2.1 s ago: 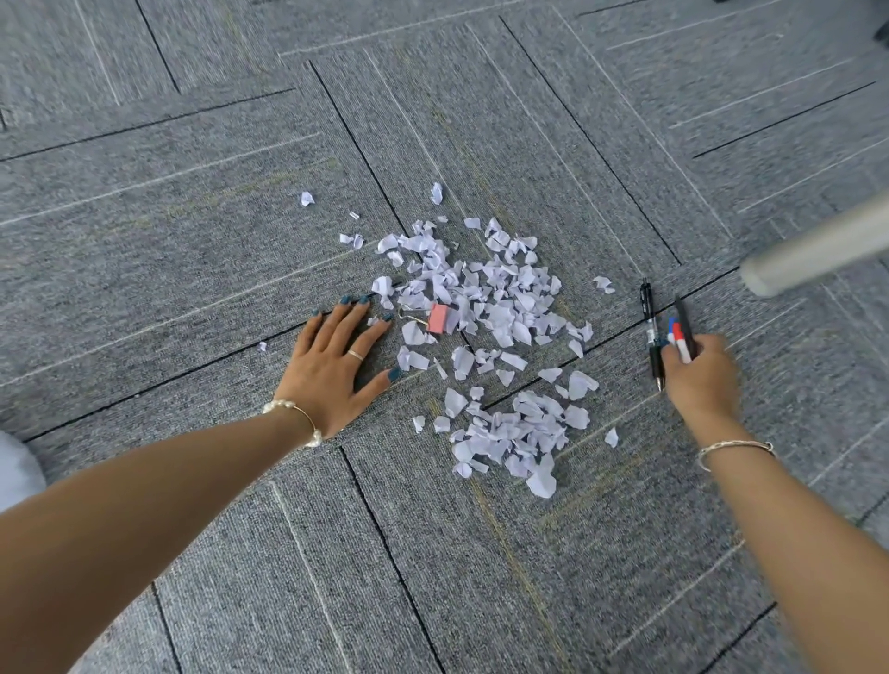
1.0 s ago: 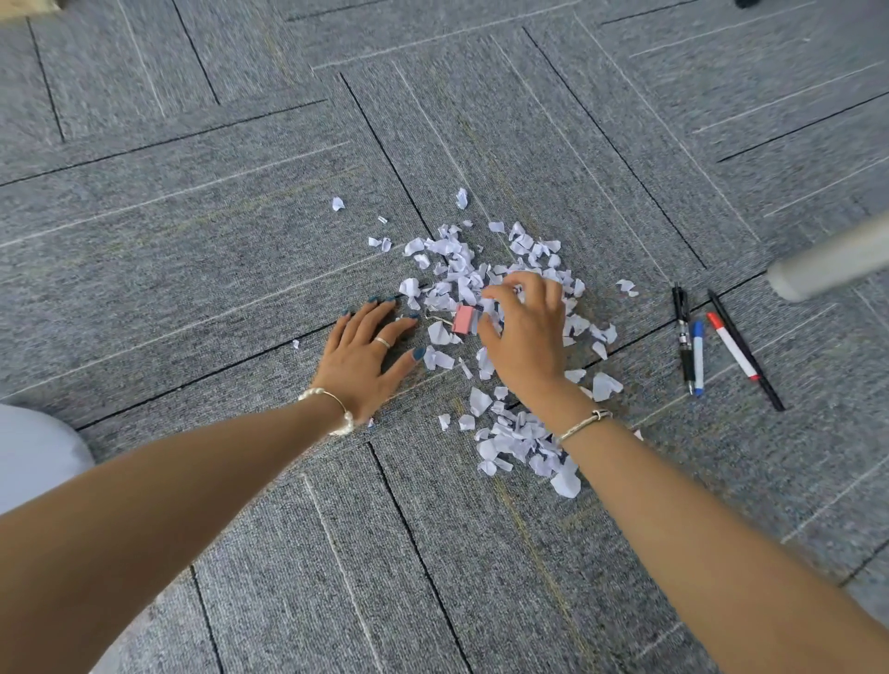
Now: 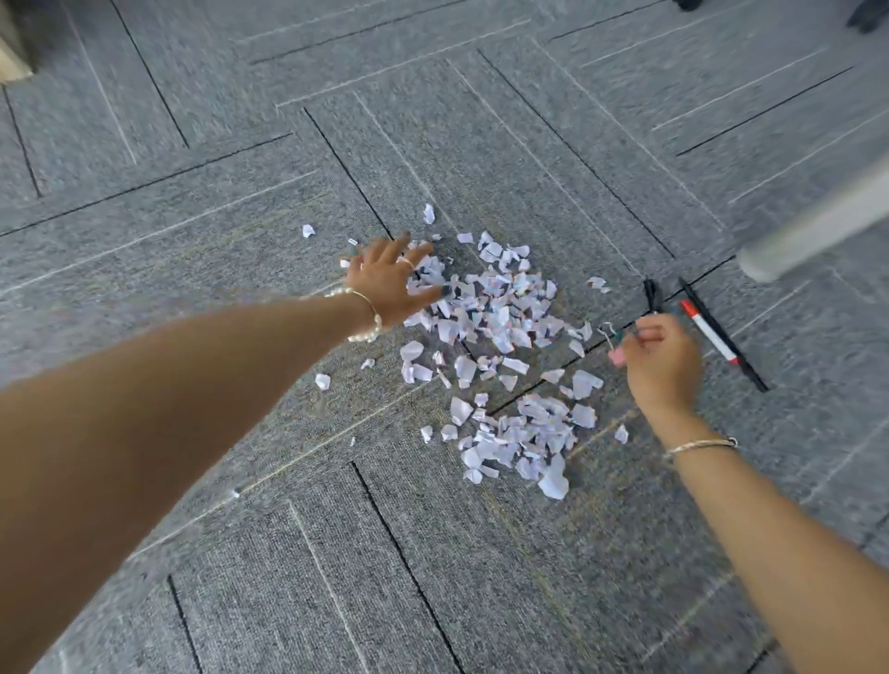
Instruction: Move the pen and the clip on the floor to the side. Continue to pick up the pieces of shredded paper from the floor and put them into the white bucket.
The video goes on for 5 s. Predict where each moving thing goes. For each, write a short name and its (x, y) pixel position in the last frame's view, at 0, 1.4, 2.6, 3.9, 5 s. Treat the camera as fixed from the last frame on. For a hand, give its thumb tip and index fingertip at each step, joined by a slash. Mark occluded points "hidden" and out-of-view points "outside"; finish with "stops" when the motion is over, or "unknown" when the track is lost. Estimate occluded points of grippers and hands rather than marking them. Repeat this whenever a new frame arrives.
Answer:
shredded white paper pieces: (493, 320) (476, 319) outside (448, 354) (448, 354)
left hand: (448, 292)/(433, 242) (457, 308)/(447, 304) unknown
right hand: (635, 335)/(642, 323) (483, 304)/(492, 290) unknown

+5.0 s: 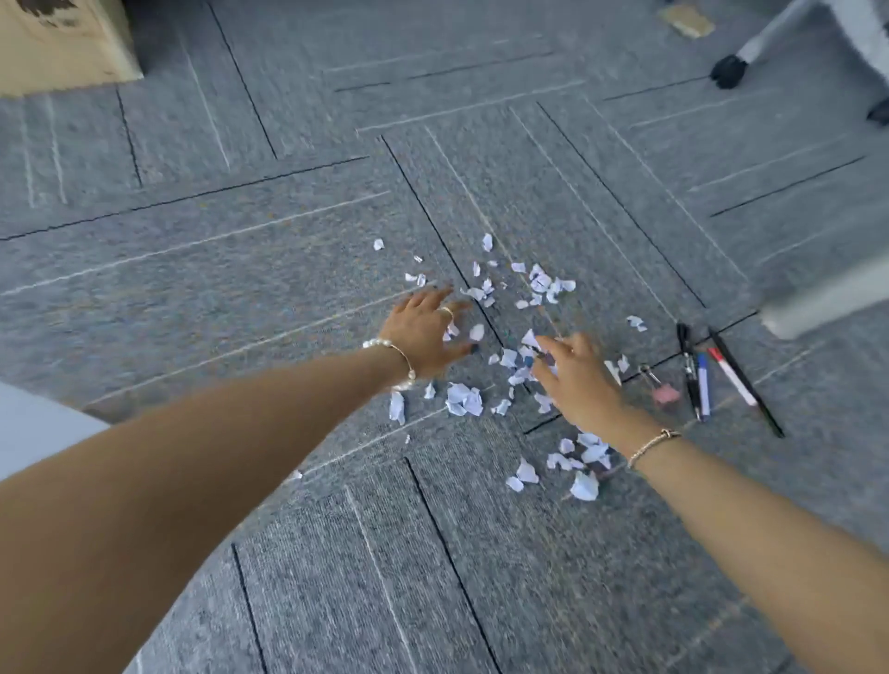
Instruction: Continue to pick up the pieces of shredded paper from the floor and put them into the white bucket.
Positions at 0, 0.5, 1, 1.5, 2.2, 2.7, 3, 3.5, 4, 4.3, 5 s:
shredded white paper pieces: (517, 364) (517, 364) (556, 381) (580, 396) (574, 432) (561, 442) (573, 455) (523, 387) (420, 336) (395, 341) (418, 323)
left hand: (478, 343)/(471, 296) (474, 389)/(476, 339) (533, 377)/(540, 326) (561, 392)/(557, 350) (558, 393)/(555, 352) (563, 443)/(560, 402) (584, 498)/(597, 423) (540, 372)/(537, 364) (424, 335)/(420, 321) (403, 342)/(396, 335) (407, 328)/(391, 334)
right hand: (535, 361)/(542, 338) (554, 380)/(551, 361) (588, 373)/(607, 335) (607, 336)/(630, 301) (605, 431)/(620, 394) (584, 428)/(597, 384) (618, 405)/(628, 365) (559, 434)/(590, 392) (455, 397)/(493, 340) (445, 400)/(461, 380) (448, 318)/(463, 350)

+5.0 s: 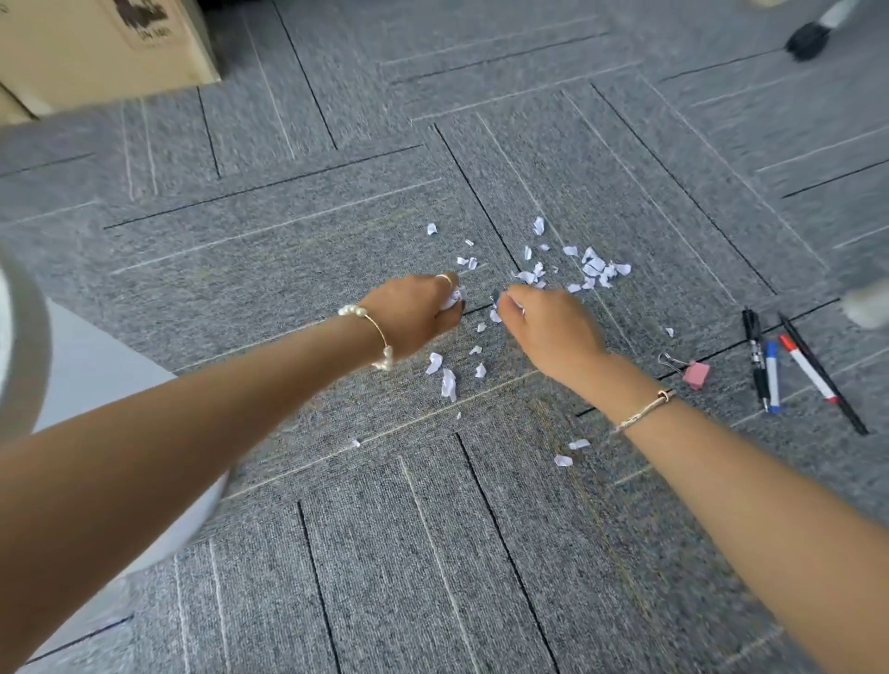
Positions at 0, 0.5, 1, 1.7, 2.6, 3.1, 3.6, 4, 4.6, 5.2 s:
shredded white paper pieces: (472, 299) (410, 223) (84, 318) (588, 267) stops
left hand: (463, 301)/(448, 307) (335, 170)/(303, 187) outside outside outside (533, 325)/(514, 275) (524, 326)/(516, 285) (522, 323)/(513, 282) (517, 317)/(514, 285) (512, 313)/(512, 290)
right hand: (503, 292)/(518, 323) (341, 161)/(389, 206) outside outside outside (544, 321)/(530, 300) (554, 339)/(559, 303) (556, 338)/(559, 308) (555, 338)/(561, 310) (573, 325)/(560, 283)

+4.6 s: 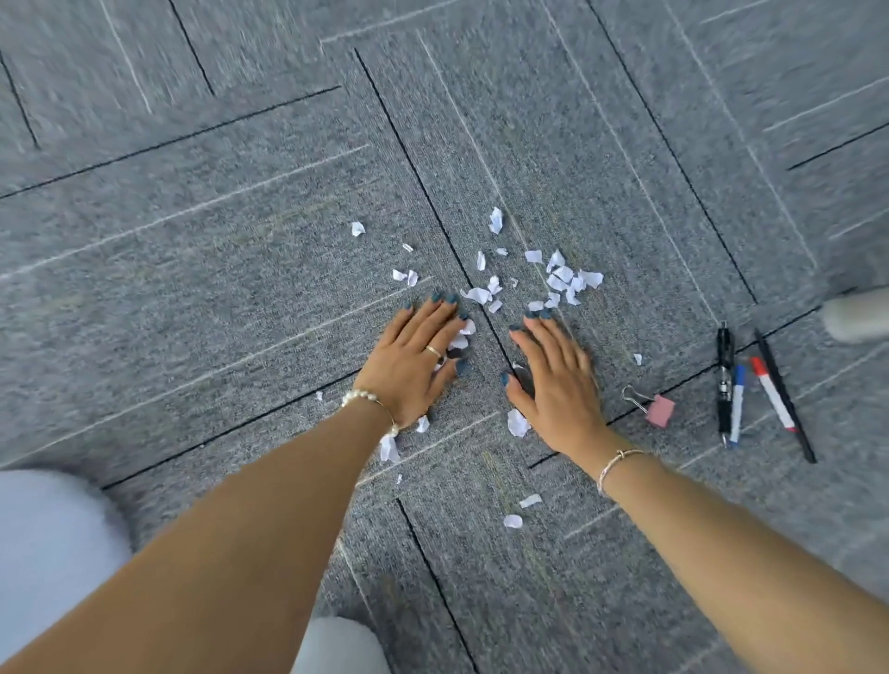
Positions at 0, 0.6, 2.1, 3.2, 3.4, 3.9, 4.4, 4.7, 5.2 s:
shredded white paper pieces: (556, 281) (556, 281) (504, 328) (513, 348) (513, 361) (484, 326) (425, 377) (438, 373) (514, 363)
left hand: (465, 357)/(463, 309) (459, 354)/(460, 314) (464, 306)/(430, 255) (520, 376)/(490, 305) (528, 388)/(513, 311) (478, 349)/(476, 334) (435, 375)/(413, 381) (467, 399)/(440, 371) (470, 390)/(448, 342)
right hand: (509, 376)/(518, 334) (529, 387)/(517, 323) (499, 289)/(501, 229) (544, 361)/(528, 327) (548, 363)/(518, 328) (527, 337)/(519, 280) (504, 389)/(499, 343) (536, 357)/(527, 320) (517, 376)/(508, 354)

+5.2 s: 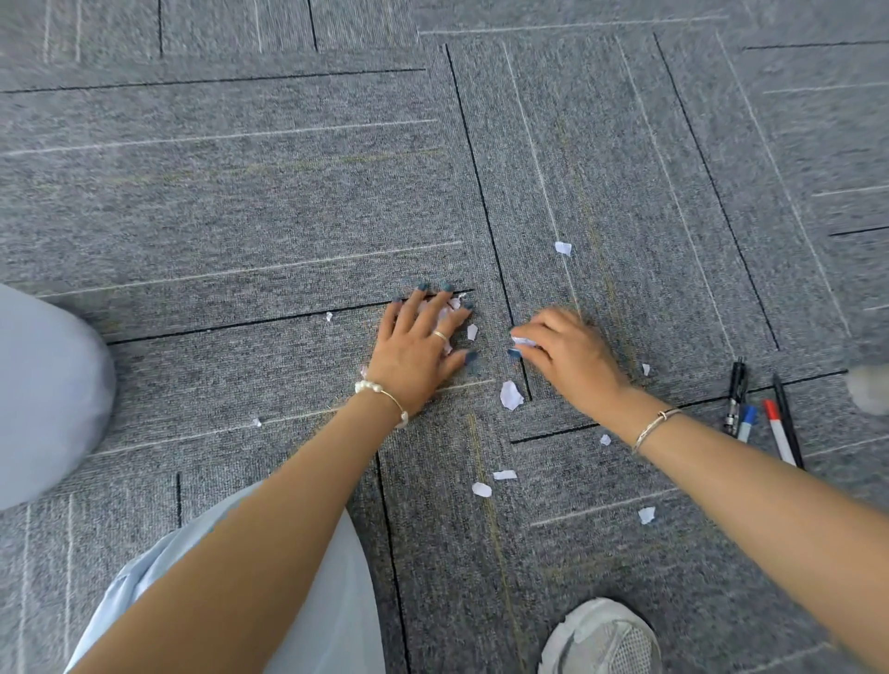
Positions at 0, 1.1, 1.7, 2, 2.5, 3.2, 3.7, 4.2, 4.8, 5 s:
shredded white paper pieces: (521, 342) (439, 357) (444, 335) (441, 337) (409, 297) outside outside stops
left hand: (472, 349)/(463, 302) (439, 369)/(375, 355) (390, 341)/(381, 360) (374, 329)/(369, 351) (333, 309)/(323, 332) unknown
right hand: (521, 352)/(518, 331) (468, 351)/(468, 341) (439, 348)/(436, 282) (442, 343)/(435, 329) (402, 304)/(395, 286) unknown

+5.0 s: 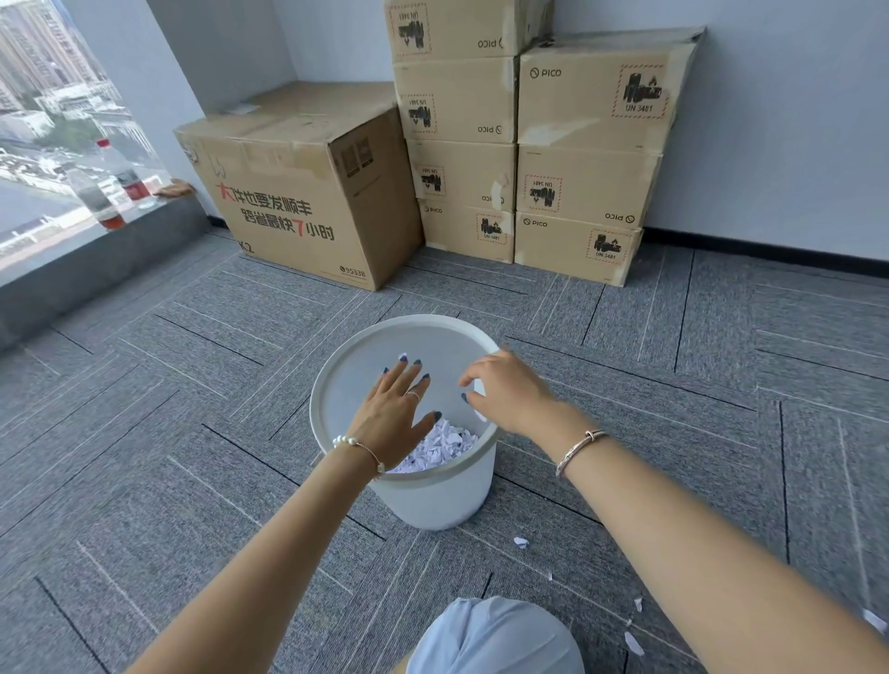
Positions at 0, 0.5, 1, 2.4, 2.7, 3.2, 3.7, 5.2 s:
shredded white paper pieces: (439, 446) (439, 446) (439, 446) (647, 593) (640, 601) (632, 630) (642, 627) (679, 577)
left hand: (442, 407)/(427, 367) (551, 434)/(546, 388) (545, 543)/(546, 517) (543, 583)/(551, 574) (548, 572)/(552, 566) (668, 548)/(667, 544) (591, 543)/(590, 542) (669, 578)/(683, 569)
right hand: (464, 386)/(458, 376) (585, 420)/(576, 416) (643, 580)/(631, 569) (648, 598)/(649, 588) (637, 610)/(640, 599) (629, 641)/(631, 625) (640, 629)/(641, 615) (687, 627)/(691, 618)

